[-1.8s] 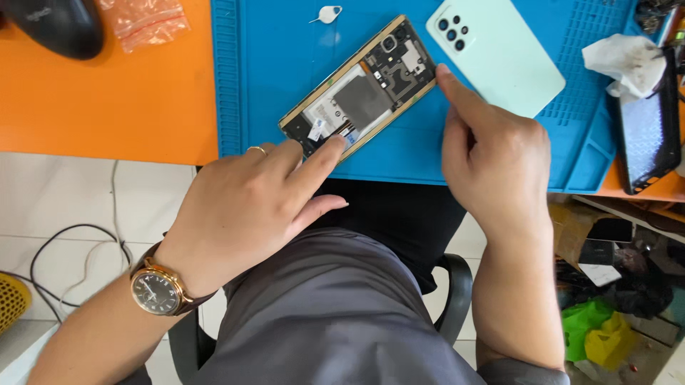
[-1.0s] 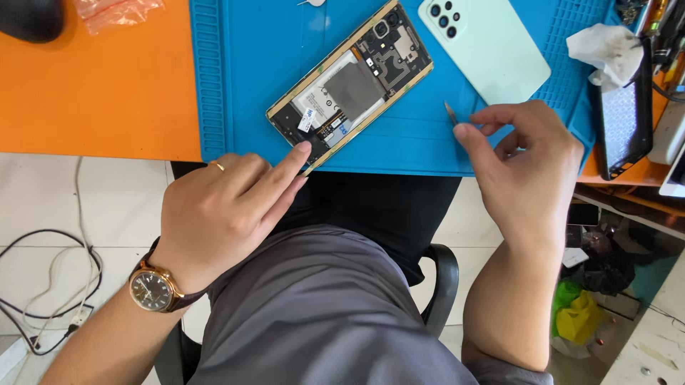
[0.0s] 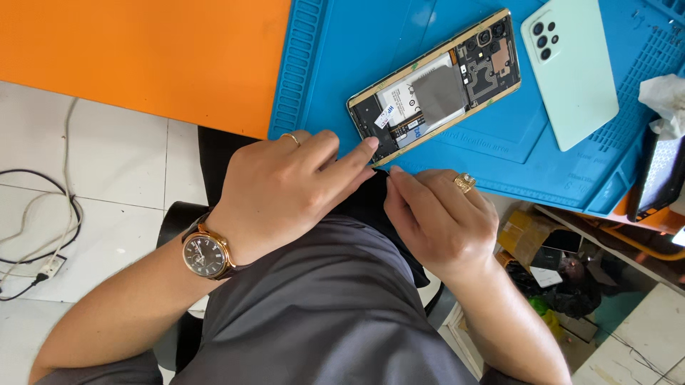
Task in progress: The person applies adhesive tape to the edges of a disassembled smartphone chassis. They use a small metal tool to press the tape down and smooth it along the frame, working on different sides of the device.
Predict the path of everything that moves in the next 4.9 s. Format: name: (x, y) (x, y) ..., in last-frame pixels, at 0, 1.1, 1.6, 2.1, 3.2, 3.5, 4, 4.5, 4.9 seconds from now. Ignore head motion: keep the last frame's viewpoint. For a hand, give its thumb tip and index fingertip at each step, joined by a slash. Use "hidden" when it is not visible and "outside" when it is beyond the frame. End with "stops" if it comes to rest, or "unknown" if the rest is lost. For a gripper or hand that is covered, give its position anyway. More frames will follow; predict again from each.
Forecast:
roll of thin tan adhesive tape: hidden hidden hidden hidden (251, 223) (259, 224) (274, 228) (291, 231) (292, 223)
small metal scalpel blade: (386, 173) (385, 173) (389, 173) hidden hidden (477, 177) (515, 160) (522, 167) (522, 167)
left hand: (372, 169)/(369, 146) (339, 158)/(364, 150) (339, 157)/(364, 149) (369, 200)/(360, 175) (264, 200)/(261, 203) (257, 221)/(255, 209) (355, 217)/(369, 168) (351, 259)/(325, 240) (348, 253)/(313, 238)
right hand: (393, 174)/(395, 181) (394, 170)/(409, 194) (402, 170)/(402, 175) (397, 199)/(411, 206) (395, 218)/(400, 218) (481, 186)/(475, 184) (523, 165)/(523, 162) (358, 251)/(349, 238) (367, 249)/(360, 248)

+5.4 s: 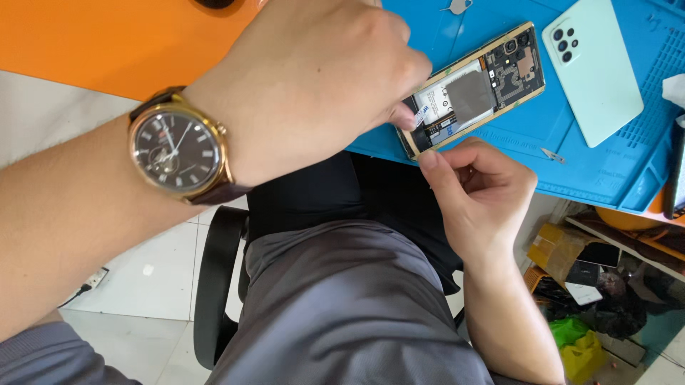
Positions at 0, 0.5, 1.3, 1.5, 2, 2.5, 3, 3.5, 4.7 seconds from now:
roll of thin tan adhesive tape: (322, 119) (302, 31) (318, 46) (329, 54) (331, 67) (327, 54) stops
left hand: (409, 109)/(358, 95) (336, 51)/(359, 98) (364, 76)/(370, 125) (386, 70)/(386, 115) (401, 80)/(396, 120) (388, 69)/(383, 115) (385, 73)/(388, 116) (387, 78)/(385, 115) (396, 68)/(391, 116)
right hand: (427, 150)/(432, 171) (421, 153)/(425, 174) (426, 150)/(426, 160) (423, 148)/(451, 170) (428, 151)/(450, 161) (417, 142)/(451, 165) (417, 150)/(440, 158) (419, 152)/(431, 148) (415, 145)/(427, 154)

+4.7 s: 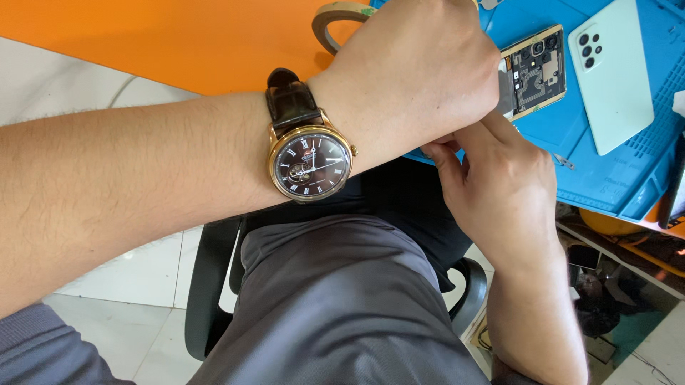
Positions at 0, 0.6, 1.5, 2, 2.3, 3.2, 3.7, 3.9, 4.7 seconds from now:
roll of thin tan adhesive tape: (359, 38) (354, 35) (352, 35) (342, 42) (340, 44) hidden hidden hidden hidden
small metal scalpel blade: (564, 161) (564, 161) (564, 161) (564, 161) (564, 161) (565, 163) (494, 129) (446, 110) hidden
left hand: (428, 57)/(420, 108) (421, 50)/(420, 107) (409, 63)/(418, 99) (401, 57)/(415, 93) (401, 52)/(411, 96) (419, 91)/(362, 108) (373, 59)/(376, 83) (374, 47)/(402, 65) (392, 24)/(396, 72)
right hand: (439, 140)/(451, 150) (460, 147)/(451, 145) (460, 158)/(434, 132) (454, 154)/(430, 132) (454, 155)/(425, 114) (576, 172)/(579, 171) (511, 145)/(510, 126) (467, 106)/(456, 106) (451, 98)/(428, 101)

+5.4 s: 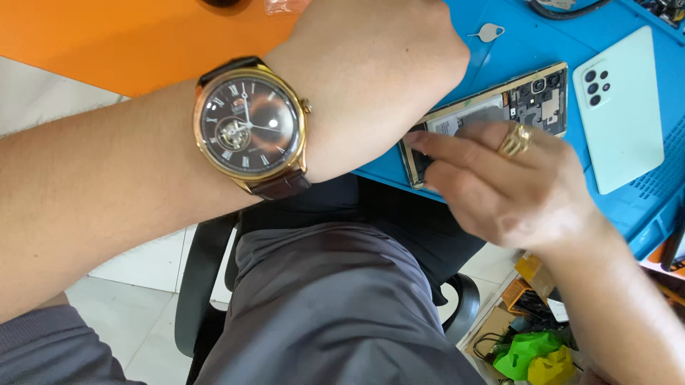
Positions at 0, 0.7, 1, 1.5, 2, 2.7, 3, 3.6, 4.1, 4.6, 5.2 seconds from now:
opened smartphone chassis: (485, 121) (485, 121) (485, 121) (485, 121) (485, 121) (474, 110) (469, 108) stops
roll of thin tan adhesive tape: hidden (332, 159) (338, 200) (435, 264) (475, 22) (404, 79) outside outside stops
small metal scalpel blade: hidden hidden (599, 196) (648, 234) hidden hidden hidden hidden hidden hidden hidden
left hand: (405, 57)/(392, 103) (384, 157)/(360, 152) (369, 202)/(366, 177) (479, 285)/(483, 267) (492, 59)/(553, 62) (463, 159)/(469, 93) (526, 21)/(449, 36) outside outside outside outside
right hand: (438, 159)/(446, 178) (476, 188)/(466, 193) (573, 189)/(571, 200) (509, 258)/(510, 255) (606, 181)/(593, 189) (601, 117)/(592, 121) (585, 75)/(582, 85) (565, 54)/(576, 66) (561, 50)/(574, 62) (616, 47)/(603, 46) (562, 49)/(571, 54)

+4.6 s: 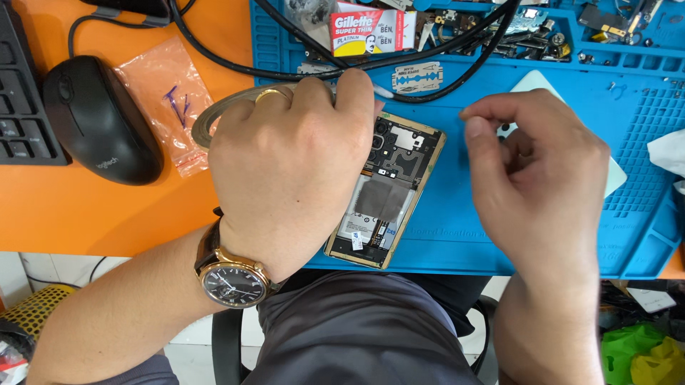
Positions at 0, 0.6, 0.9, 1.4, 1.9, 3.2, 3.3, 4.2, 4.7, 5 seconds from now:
roll of thin tan adhesive tape: (262, 120) (265, 116) (264, 117) (268, 119) (262, 117) (275, 123) (274, 124) (271, 131) (264, 127) (255, 130)
small metal scalpel blade: hidden hidden hidden hidden hidden hidden hidden hidden (518, 240) (502, 232)
left hand: (356, 73)/(335, 124) (381, 83)/(336, 116) (372, 93)/(337, 122) (315, 108)/(340, 127) (371, 109)/(328, 128) (361, 81)/(344, 129) (348, 86)/(343, 131) (376, 103)/(333, 138) (376, 102)/(314, 128) (364, 99)/(320, 126)
right hand: (481, 121)/(469, 122) (436, 130)/(441, 137) (444, 132)/(449, 142) (439, 132)/(447, 136) (438, 130)/(448, 140) (434, 151)/(431, 135) (440, 154)/(421, 125) (485, 159)/(410, 123) (516, 248)/(531, 240) (516, 239)/(516, 236)

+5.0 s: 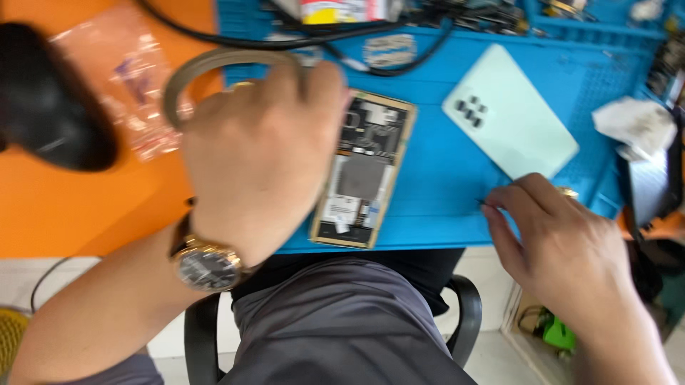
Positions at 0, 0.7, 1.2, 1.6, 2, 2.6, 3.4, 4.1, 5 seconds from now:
roll of thin tan adhesive tape: (238, 98) (235, 82) (231, 81) (231, 82) (230, 81) (230, 76) (218, 340) (322, 358) (308, 348)
small metal scalpel blade: (483, 202) (367, 94) (361, 95) hidden hidden hidden hidden (477, 228) (477, 228)
left hand: (353, 66)/(307, 95) (333, 87)/(309, 116) (344, 96)/(312, 111) (345, 95)/(308, 117) (346, 95)/(305, 119) (335, 85)/(304, 113) (276, 326)/(255, 335) outside/(355, 374) (358, 354)/(347, 355)
right hand: (493, 209)/(493, 207) (404, 89)/(384, 85) (398, 99)/(371, 85) (375, 70)/(371, 88) (375, 70)/(374, 83) (406, 136)/(404, 137) (478, 207)/(467, 206) (388, 348)/(392, 350) (400, 302)/(394, 292)

